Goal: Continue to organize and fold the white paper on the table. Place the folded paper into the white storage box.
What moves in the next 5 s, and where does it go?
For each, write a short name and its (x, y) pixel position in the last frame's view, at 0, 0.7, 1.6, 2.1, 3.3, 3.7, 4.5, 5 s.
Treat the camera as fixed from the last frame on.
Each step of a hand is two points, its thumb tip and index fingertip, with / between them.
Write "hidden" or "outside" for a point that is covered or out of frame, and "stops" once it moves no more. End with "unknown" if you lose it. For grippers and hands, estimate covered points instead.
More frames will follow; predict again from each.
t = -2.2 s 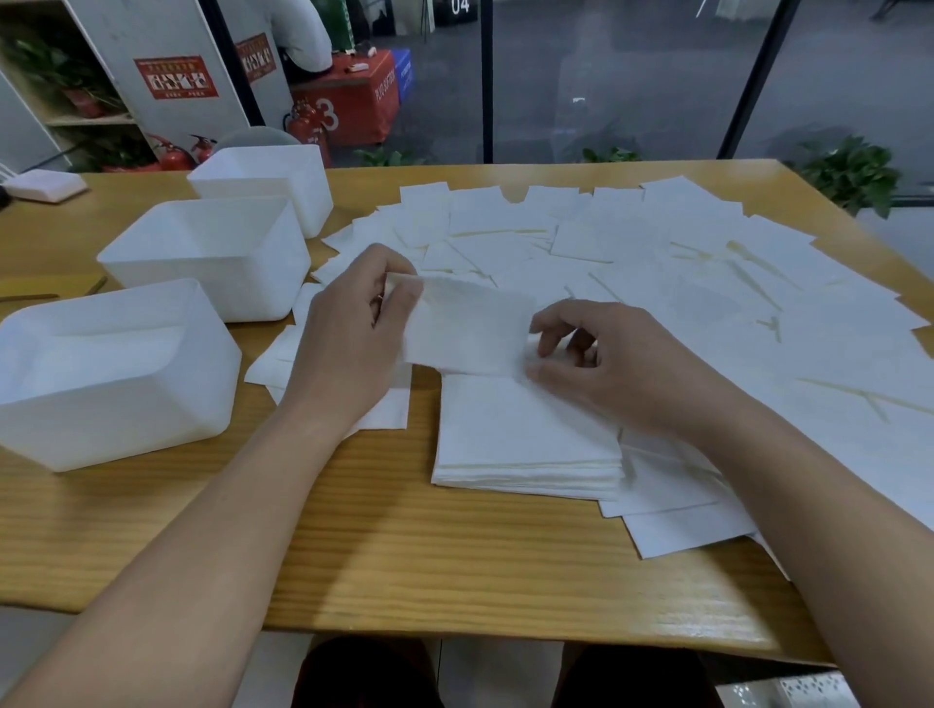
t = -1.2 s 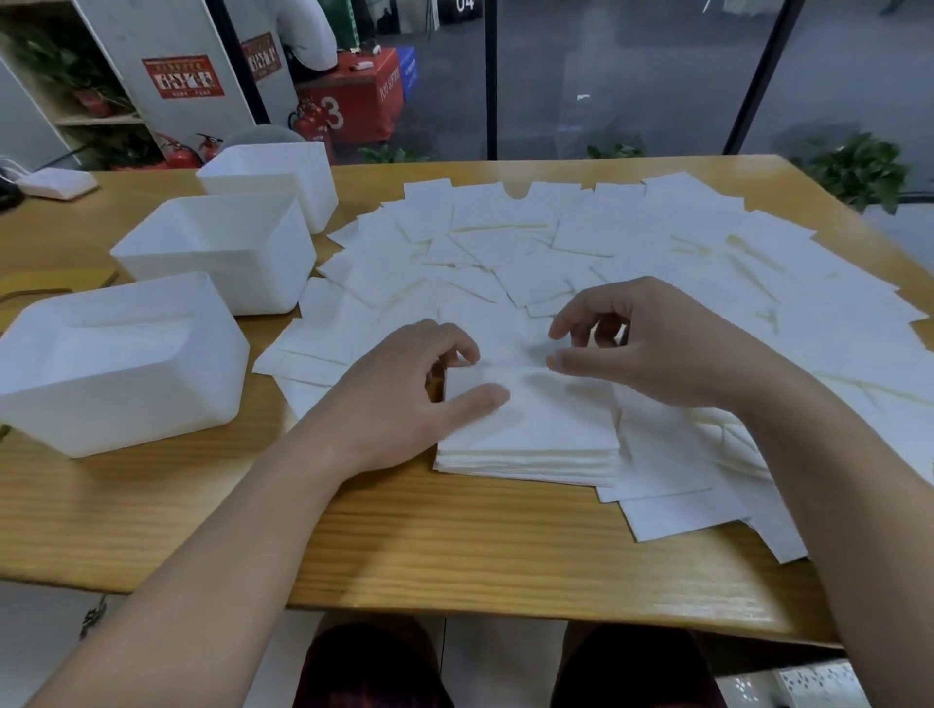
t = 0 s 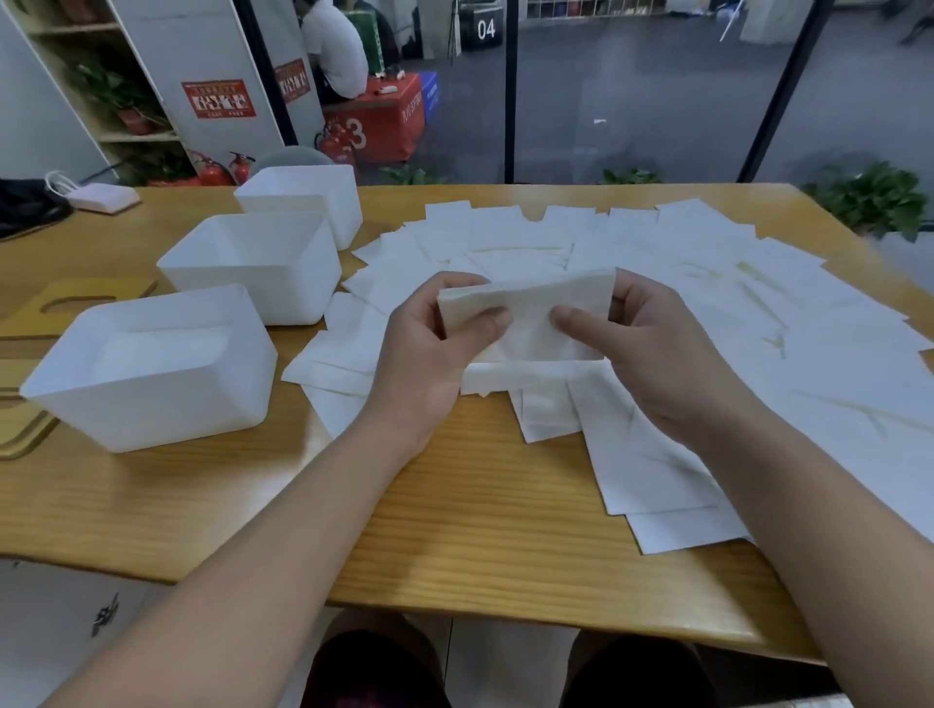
stack of white tissues: (527, 317) (531, 342) (527, 336) (439, 311) (108, 334) (143, 345) stops
left hand: (504, 320)/(491, 298) (502, 344)/(458, 254) (495, 327)/(470, 255) (385, 277)/(334, 197) (43, 303)/(62, 320) (57, 324)/(76, 344) (148, 295)/(158, 284) (416, 374)/(422, 350)
right hand: (562, 315)/(554, 297) (546, 305)/(572, 264) (569, 334)/(565, 302) (518, 302)/(544, 248) (172, 306)/(172, 296) (179, 347)/(185, 314) (192, 298)/(212, 270) (457, 376)/(458, 356)

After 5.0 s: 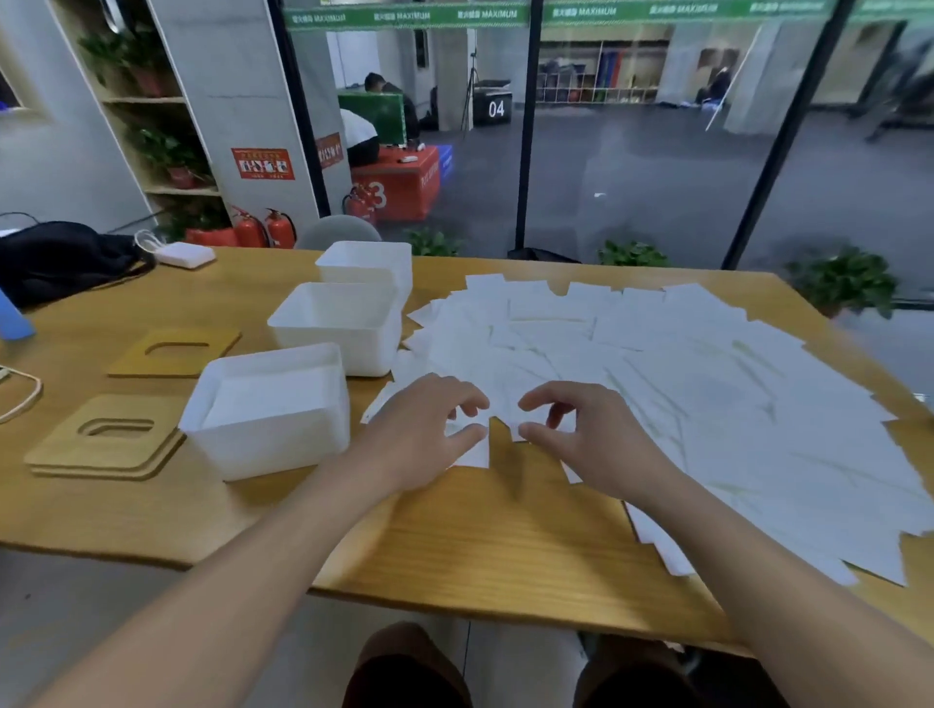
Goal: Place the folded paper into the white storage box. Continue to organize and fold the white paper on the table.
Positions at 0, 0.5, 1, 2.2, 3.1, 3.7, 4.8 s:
white tissue sheet: hidden (532, 415) (527, 414) (534, 400) (545, 470) (545, 470) hidden
white tissue sheet: hidden hidden hidden hidden (535, 409) (544, 397) (543, 470)
left hand: (488, 423)/(491, 404) (510, 404)/(523, 393) (499, 396)/(532, 392) (517, 383)/(525, 374) (521, 416)/(521, 423) (507, 382)/(516, 378) (514, 430)/(516, 420)
right hand: (523, 426)/(523, 410) (529, 431)/(537, 424) (536, 412)/(542, 420) (554, 383)/(560, 366) (552, 442)/(559, 444) (570, 387)/(582, 391) (568, 435)/(569, 429)

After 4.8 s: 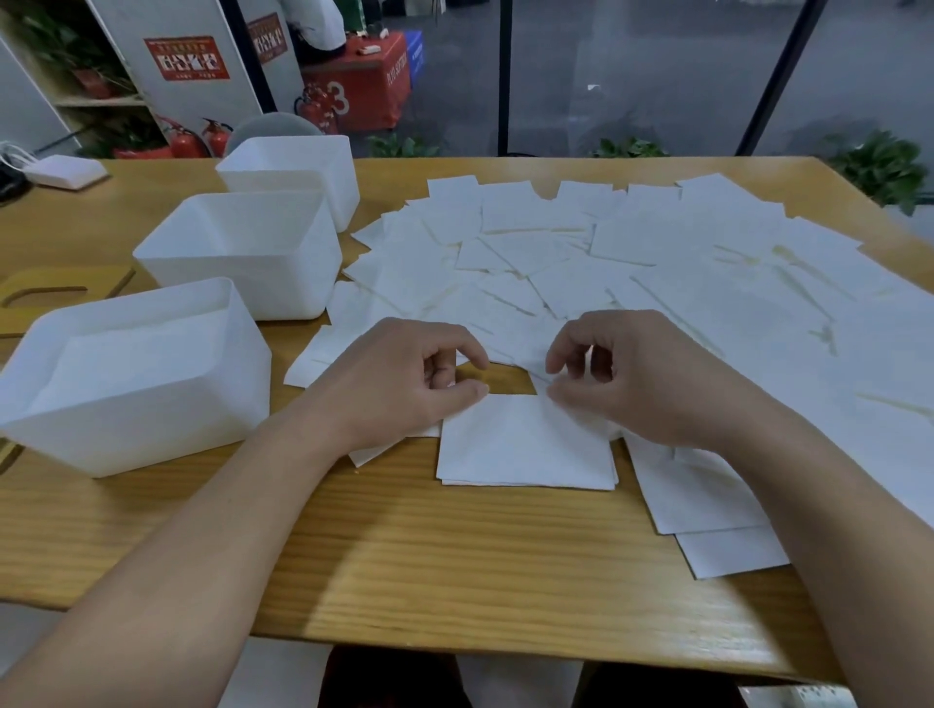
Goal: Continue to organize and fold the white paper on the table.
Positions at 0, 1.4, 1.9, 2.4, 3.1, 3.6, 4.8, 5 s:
white tissue sheet: (518, 343) (509, 317) (507, 339) (528, 443) (524, 451) stops
white tissue sheet: hidden hidden hidden hidden (563, 379) (564, 364) (515, 378) (519, 357)
left hand: (484, 386)/(487, 374) (470, 313)/(467, 304) (458, 295)/(461, 248) (469, 384)/(504, 329) (458, 357)/(473, 361) (459, 359)/(474, 362) (469, 344)/(477, 293) (466, 339)/(470, 288)
right hand: (558, 389)/(560, 381) (547, 313)/(536, 285) (556, 319)/(545, 333) (541, 410)/(543, 394) (530, 385)/(523, 361) (530, 368)/(536, 358) (522, 377)/(522, 320) (540, 345)/(539, 327)

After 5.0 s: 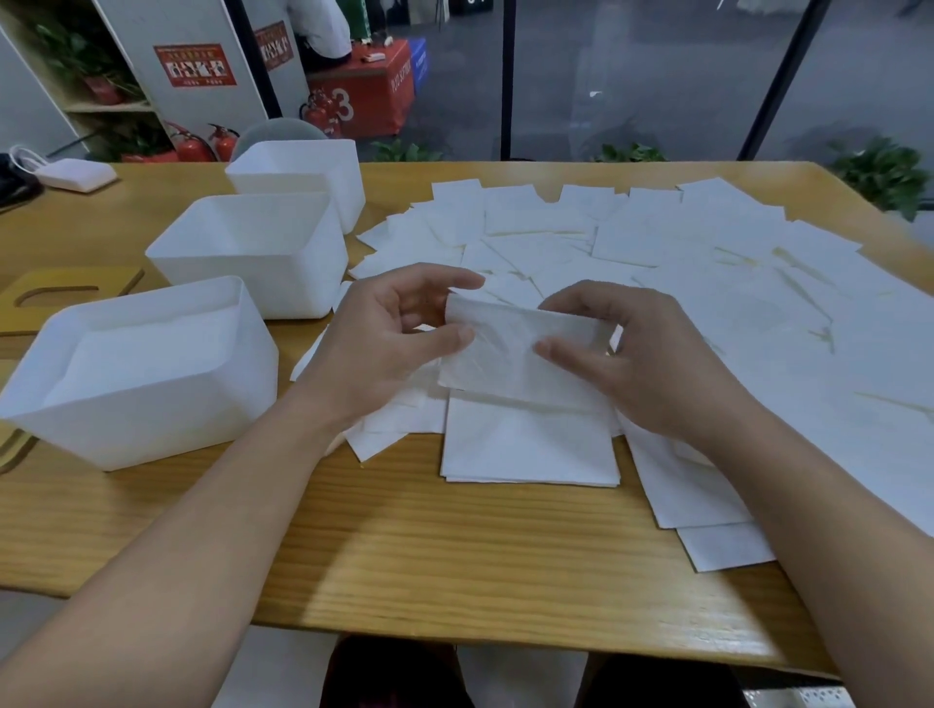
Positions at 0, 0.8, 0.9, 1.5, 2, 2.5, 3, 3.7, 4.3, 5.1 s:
white tissue sheet: (522, 353) (528, 433) (526, 436) (521, 438) (521, 438) (521, 438) hidden hidden hidden hidden
white tissue sheet: hidden (508, 334) (508, 334) (508, 334) (507, 351) (517, 345) (525, 428) (518, 443) stops
white tissue sheet: hidden hidden hidden hidden hidden hidden hidden (428, 376) (415, 323) (517, 370)
left hand: (470, 337)/(474, 286) (488, 381)/(504, 350) (489, 387)/(499, 357) (469, 354)/(472, 357) (471, 326)/(473, 330) (467, 339)/(476, 267) (480, 398)/(503, 312) (417, 339)/(463, 300) (398, 267)/(407, 261) (468, 338)/(481, 303)
right hand: (543, 342)/(542, 324) (557, 405)/(548, 379) (559, 412)/(549, 384) (516, 409)/(516, 375) (509, 405)/(493, 372) (553, 324)/(545, 314) (547, 399)/(553, 376) (541, 396)/(540, 380) (521, 416)/(518, 400) (558, 339)/(552, 323)

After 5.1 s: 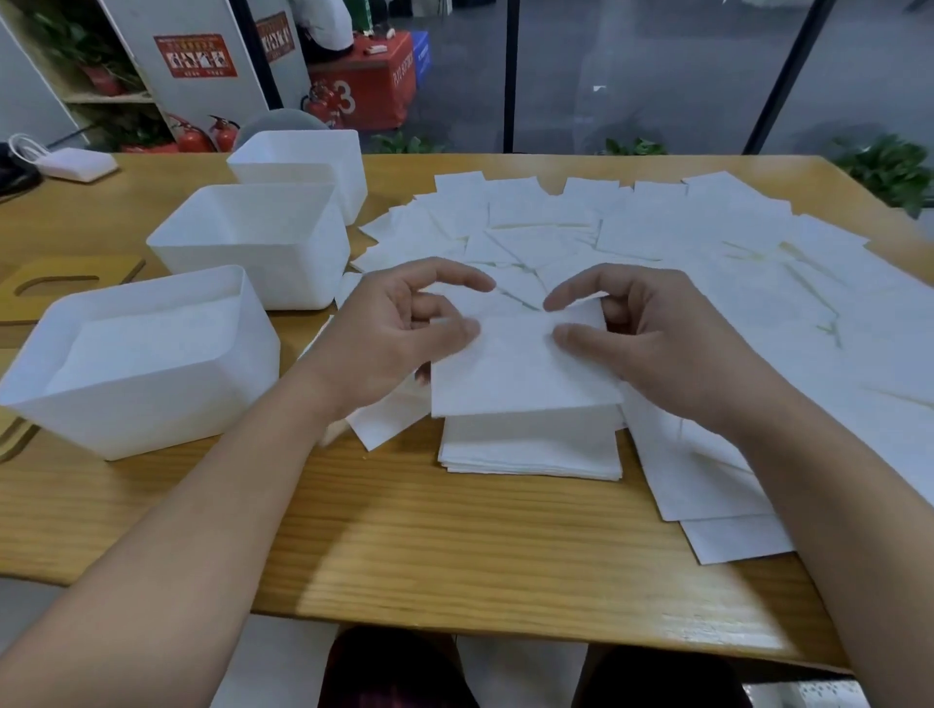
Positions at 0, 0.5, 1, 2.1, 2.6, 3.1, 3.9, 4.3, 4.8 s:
white tissue sheet: (522, 361) (528, 424) (506, 415) (506, 415) (506, 415) hidden hidden hidden hidden
white tissue sheet: hidden hidden (409, 342) (504, 336) (516, 320) (505, 406) (502, 413) (510, 432) (512, 444)
white tissue sheet: hidden hidden hidden hidden hidden (386, 418) (393, 378) (396, 338) (497, 350)
left hand: (472, 329)/(485, 294) (491, 380)/(505, 346) (443, 324)/(422, 307) (467, 320)/(480, 324) (460, 302)/(467, 306) (434, 355)/(467, 310) (422, 342)/(436, 332) (409, 297)/(429, 281) (503, 360)/(487, 257)
right hand: (563, 331)/(557, 314) (567, 403)/(552, 373) (533, 427)/(544, 390) (527, 358)/(535, 259) (576, 294)/(558, 300) (542, 384)/(536, 357) (521, 416)/(520, 385) (522, 421)/(531, 398) (511, 357)/(528, 366)

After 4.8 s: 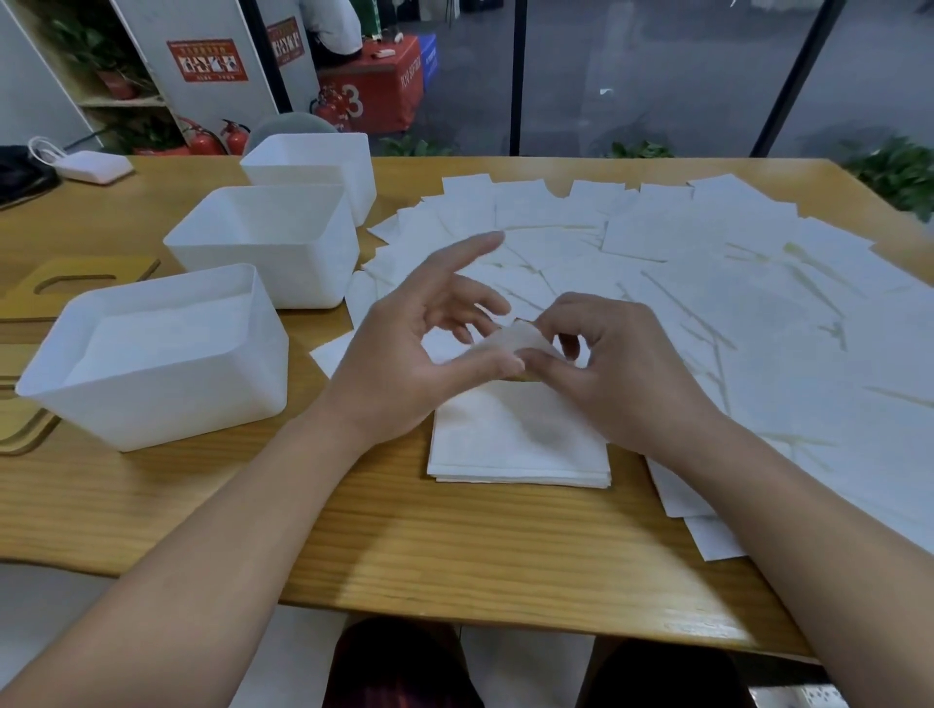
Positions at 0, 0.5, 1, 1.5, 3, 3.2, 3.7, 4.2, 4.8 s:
white tissue sheet: (504, 347) (522, 347) (517, 419) (511, 420) hidden hidden hidden hidden hidden
white tissue sheet: (339, 358) (339, 358) (339, 358) (396, 407) (507, 411) (514, 422) stops
white tissue sheet: (464, 337) (464, 337) (464, 337) (464, 337) (464, 337) (464, 337) (455, 330) (489, 345) (511, 336)
left hand: (510, 357)/(494, 257) (461, 326)/(475, 293) (461, 358)/(480, 332) (417, 358)/(474, 362) (468, 356)/(492, 326) (461, 357)/(472, 333) (441, 340)/(442, 346) (461, 313)/(479, 314) (450, 298)/(458, 278)
right hand: (518, 355)/(534, 364) (558, 314)/(552, 284) (546, 399)/(539, 366) (528, 399)/(528, 393) (569, 376)/(562, 382) (570, 390)/(555, 388) (539, 381)/(528, 352) (537, 327)/(528, 339) (568, 309)/(563, 289)

